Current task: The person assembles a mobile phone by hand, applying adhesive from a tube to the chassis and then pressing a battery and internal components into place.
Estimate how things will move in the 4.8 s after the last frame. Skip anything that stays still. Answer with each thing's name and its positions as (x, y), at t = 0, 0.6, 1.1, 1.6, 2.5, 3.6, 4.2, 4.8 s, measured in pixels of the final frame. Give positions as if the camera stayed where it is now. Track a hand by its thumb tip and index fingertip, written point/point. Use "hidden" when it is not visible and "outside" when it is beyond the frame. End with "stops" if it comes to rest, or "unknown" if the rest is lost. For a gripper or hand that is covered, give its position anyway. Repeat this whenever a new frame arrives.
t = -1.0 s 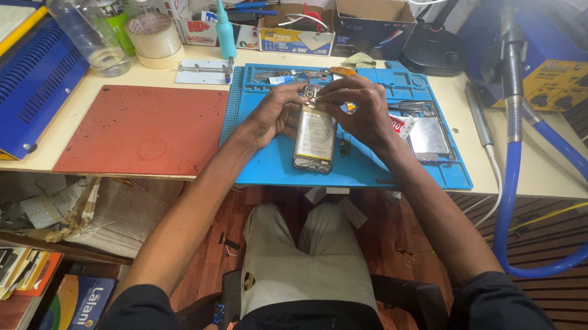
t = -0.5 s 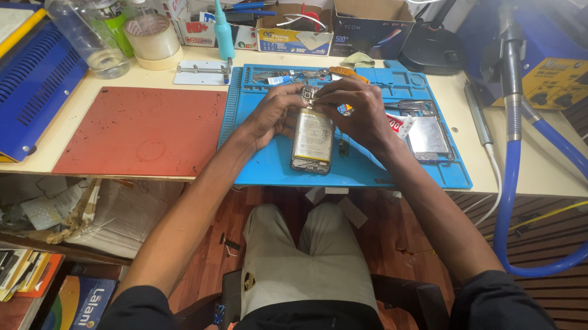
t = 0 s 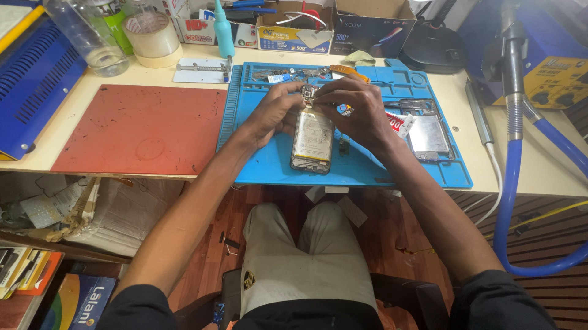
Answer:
open phone chassis with battery: (314, 130) (312, 130) (291, 109) (295, 113) (329, 60) (263, 92) (261, 91) (275, 107)
left hand: (303, 101)/(315, 89) (296, 91)/(312, 87) (285, 85)/(283, 87) (292, 86)/(293, 81) (278, 59)/(299, 50) (240, 49)/(260, 55) (234, 49)/(260, 51) (264, 48)/(295, 72)
right hand: (319, 108)/(316, 101) (322, 104)/(318, 98) (350, 76)/(345, 67) (331, 119)/(327, 111) (350, 63)/(358, 38) (330, 114)/(328, 113) (356, 98)/(351, 96) (344, 127)/(337, 115)

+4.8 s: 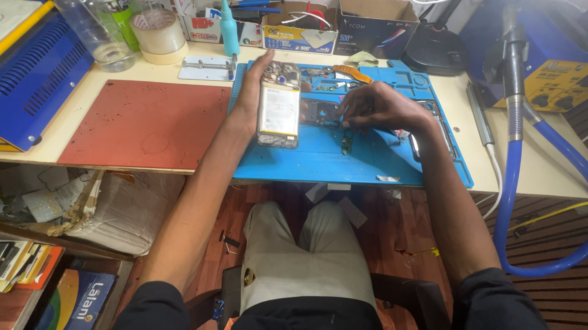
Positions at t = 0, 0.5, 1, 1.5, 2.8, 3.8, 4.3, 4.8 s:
open phone chassis with battery: (279, 105) (293, 120) (296, 125) (294, 123) (300, 116) (300, 117) (299, 116) (284, 107)
small thin blue phone part: (342, 120) (336, 112) (331, 103) (325, 109) (326, 97) hidden hidden hidden
left hand: (269, 47)/(299, 71) (305, 87)/(320, 93) (319, 121)/(321, 101) (319, 118)/(318, 99) (309, 99)/(310, 85) (313, 93)/(319, 71) (312, 94)/(318, 72) (290, 78)/(292, 68)
right hand: (347, 127)/(341, 114) (358, 114)/(348, 114) (334, 111)/(328, 98) (331, 112)/(326, 104) (333, 100)/(334, 91) (330, 92)/(332, 79) (329, 90)/(331, 79) (345, 86)/(344, 79)

